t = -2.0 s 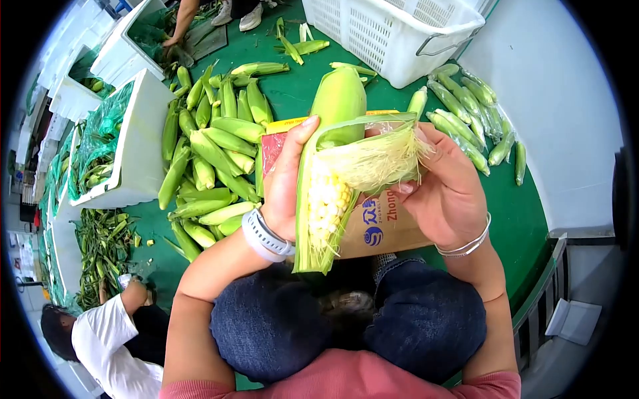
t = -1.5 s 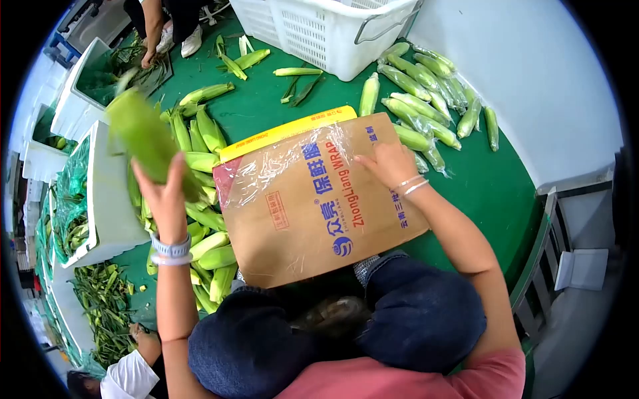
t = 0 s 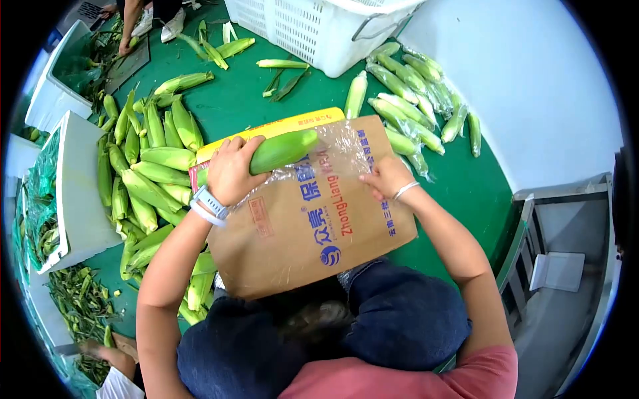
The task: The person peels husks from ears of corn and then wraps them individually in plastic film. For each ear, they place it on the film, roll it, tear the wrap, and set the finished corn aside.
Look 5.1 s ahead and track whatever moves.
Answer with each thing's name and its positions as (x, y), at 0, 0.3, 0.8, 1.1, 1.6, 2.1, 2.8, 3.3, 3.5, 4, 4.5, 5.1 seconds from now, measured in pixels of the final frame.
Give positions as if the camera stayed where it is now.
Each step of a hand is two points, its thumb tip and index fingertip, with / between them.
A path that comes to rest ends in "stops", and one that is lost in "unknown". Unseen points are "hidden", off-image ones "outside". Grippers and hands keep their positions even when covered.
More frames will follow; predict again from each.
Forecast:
green ear of corn: (272, 155) (286, 156) (276, 152) (321, 262) (307, 163) (219, 247) (401, 93) (394, 89) stops
green ear of corn: hidden hidden hidden hidden hidden hidden (158, 161) (144, 149) (233, 186) (294, 257) (275, 276) (273, 310)
left hand: (262, 172)/(261, 138) (283, 178)/(281, 143) (215, 243)/(210, 241) (304, 306)/(299, 303) (305, 201)/(303, 163) (214, 261)/(240, 247) (171, 151)/(170, 156) (165, 165)/(158, 150) (244, 237)/(223, 184) (283, 266)/(279, 223) (301, 257)/(288, 217) (324, 284)/(318, 239)
right hand: (365, 179)/(379, 179) (328, 125)/(324, 125) (290, 181)/(280, 153) (319, 276)/(299, 253) (306, 139)/(310, 128) (292, 233)/(283, 201) (411, 119)/(421, 101) (359, 169)/(358, 148) (316, 203)/(324, 189) (349, 277)/(355, 273) (299, 299)/(333, 311) (348, 303)/(347, 326)

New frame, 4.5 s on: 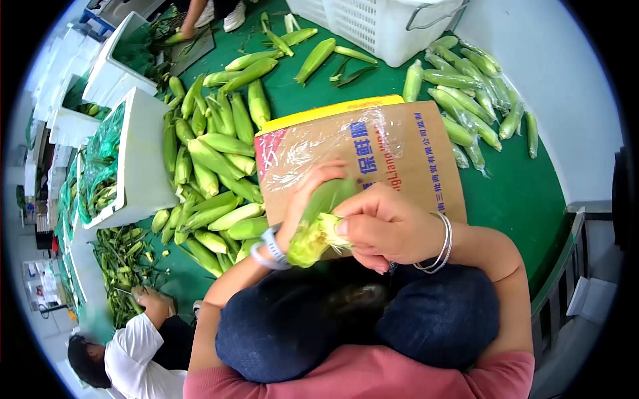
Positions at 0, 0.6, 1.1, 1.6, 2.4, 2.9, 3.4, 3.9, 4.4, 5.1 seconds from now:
green ear of corn: (319, 219) (309, 240) (289, 118) (357, 135) (368, 244) (365, 142) (261, 228) (341, 192) (476, 73) (439, 49)
green ear of corn: hidden hidden hidden hidden hidden hidden hidden (235, 236) (253, 229) (328, 209)
left hand: (348, 215)/(341, 175) (364, 233)/(363, 187) (288, 154)/(275, 121) (342, 154)/(344, 125) (329, 267)/(326, 263) (357, 170)/(355, 133) (258, 232)/(284, 227) (307, 179)/(304, 180) (255, 236)/(247, 216) (338, 211)/(330, 168)
right hand: (336, 230)/(366, 253) (378, 228)/(376, 261) (391, 155)/(411, 161) (410, 114)/(401, 112) (362, 250)/(350, 227) (365, 110)/(366, 101) (361, 162)/(362, 140) (372, 194)/(353, 176) (481, 98)/(489, 87) (346, 229)/(363, 208)

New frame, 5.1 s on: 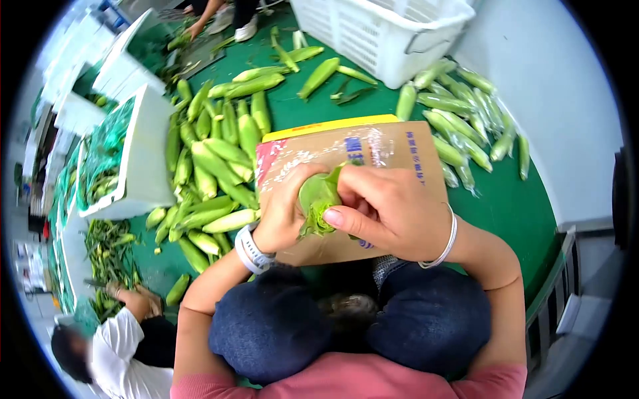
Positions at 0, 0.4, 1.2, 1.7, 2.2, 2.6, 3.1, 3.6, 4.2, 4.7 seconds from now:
green ear of corn: (319, 199) (344, 206) (327, 218) (336, 183) (353, 133) (351, 138) (348, 233) (351, 147) (274, 229) (336, 186)
left hand: (329, 212)/(324, 172) (338, 220)/(343, 187) (360, 239)/(352, 195) (311, 204)/(302, 172) (338, 150)/(337, 123) (311, 168)/(301, 142) (279, 257)/(277, 265) (353, 184)/(351, 137) (273, 225)/(305, 231) (293, 169)/(287, 174)
right hand: (334, 216)/(350, 202) (359, 233)/(374, 224) (389, 182)/(346, 211) (368, 192)/(383, 193) (434, 168)/(428, 173) (330, 156)/(327, 125) (354, 240)/(348, 214) (357, 116)/(357, 111) (356, 176)/(357, 157) (405, 178)/(396, 158)

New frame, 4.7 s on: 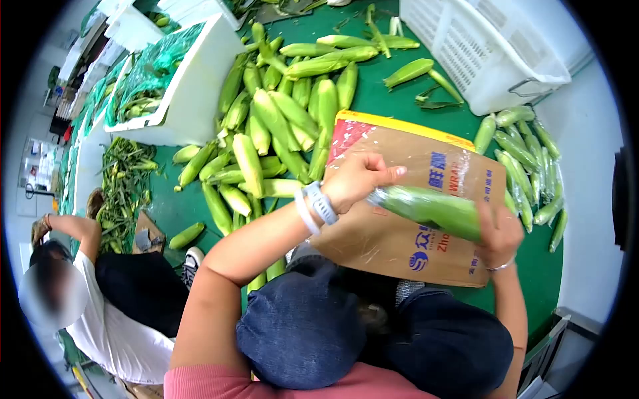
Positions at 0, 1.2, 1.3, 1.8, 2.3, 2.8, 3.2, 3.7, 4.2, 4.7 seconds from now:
green ear of corn: (435, 210) (533, 196) stops
pale green ear of corn: (248, 165) (377, 157) (385, 168) (418, 206) (403, 194) (388, 182) (413, 217) (388, 188) (378, 178) (403, 205)
left hand: (384, 166)/(375, 170) (381, 142)/(393, 144) (398, 156)/(404, 158) (412, 184)/(430, 212) (395, 162)/(426, 177) (398, 181)/(408, 175) (406, 247)/(418, 215) (375, 169)/(392, 165) (375, 173)/(372, 150) (387, 188)/(396, 169)
right hand: (483, 221)/(485, 200) (408, 230)/(420, 235) (404, 239)/(414, 244) (526, 157)/(536, 184) (453, 258)/(451, 275) (404, 257)/(407, 274) (547, 134)/(545, 156) (401, 246)/(425, 226) (383, 247)/(394, 256) (537, 138)/(528, 140)

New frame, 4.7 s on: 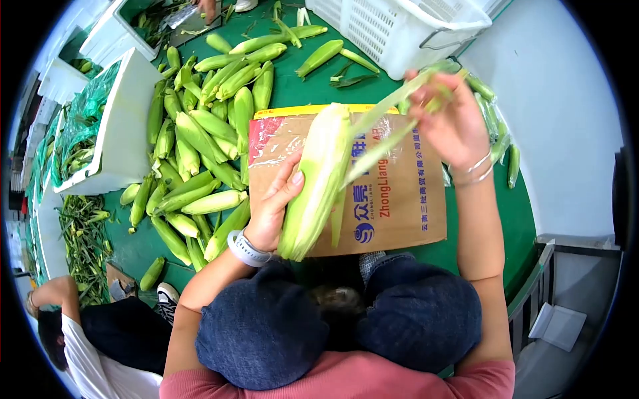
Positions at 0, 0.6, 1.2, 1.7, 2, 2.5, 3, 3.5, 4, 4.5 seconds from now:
pale green ear of corn: (316, 182) (291, 186) (246, 183) (327, 104) (334, 130) (322, 117) (335, 217) (347, 159) (244, 212) (358, 178)
yellow roll of plastic film: (315, 110) (315, 110) (315, 110) (315, 110) (315, 110) (315, 110) (315, 110) (335, 109) stops
bunch of corn husk strips: (387, 125) (380, 195) outside hidden hidden hidden hidden hidden hidden hidden
left hand: (294, 170)/(304, 150) (288, 192)/(312, 183) (230, 176)/(263, 178) (320, 129)/(332, 83) (332, 142)/(343, 110) (274, 163)/(269, 158) (342, 251)/(339, 234) (347, 184)/(359, 153) (248, 198)/(276, 201) (321, 156)/(315, 171)
right hand: (440, 75)/(429, 81) (376, 168)/(377, 185) outside (386, 151)/(400, 163) (439, 132)/(431, 133) (337, 131)/(332, 103) (343, 225)/(335, 199) (363, 124)/(363, 118) (347, 186)/(348, 162) (387, 190)/(381, 165)

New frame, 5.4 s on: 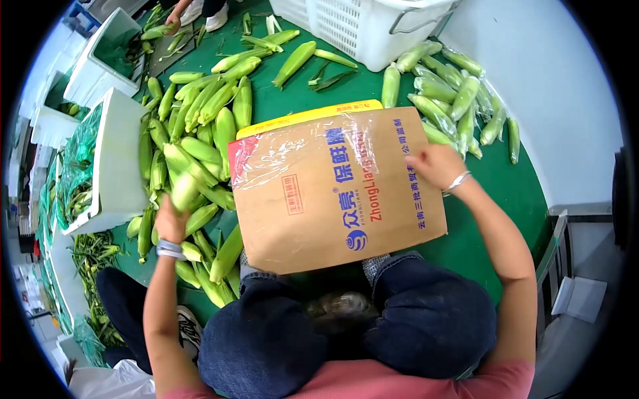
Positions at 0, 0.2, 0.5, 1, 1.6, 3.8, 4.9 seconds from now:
pale green ear of corn: (184, 192) (226, 115) (331, 128) (305, 121) (317, 204) (350, 201) (342, 194)
left hand: (187, 209)/(173, 195) (224, 147)/(206, 117) (305, 147)/(312, 115) (258, 178)/(248, 170) (259, 275)/(254, 274) (333, 209)/(324, 186) (328, 208)/(332, 182)
right hand: (409, 160)/(421, 159) (368, 165)/(385, 165) (426, 124)/(420, 124) (319, 134)/(306, 107) (340, 206)/(329, 180) outside (369, 111)/(365, 105)

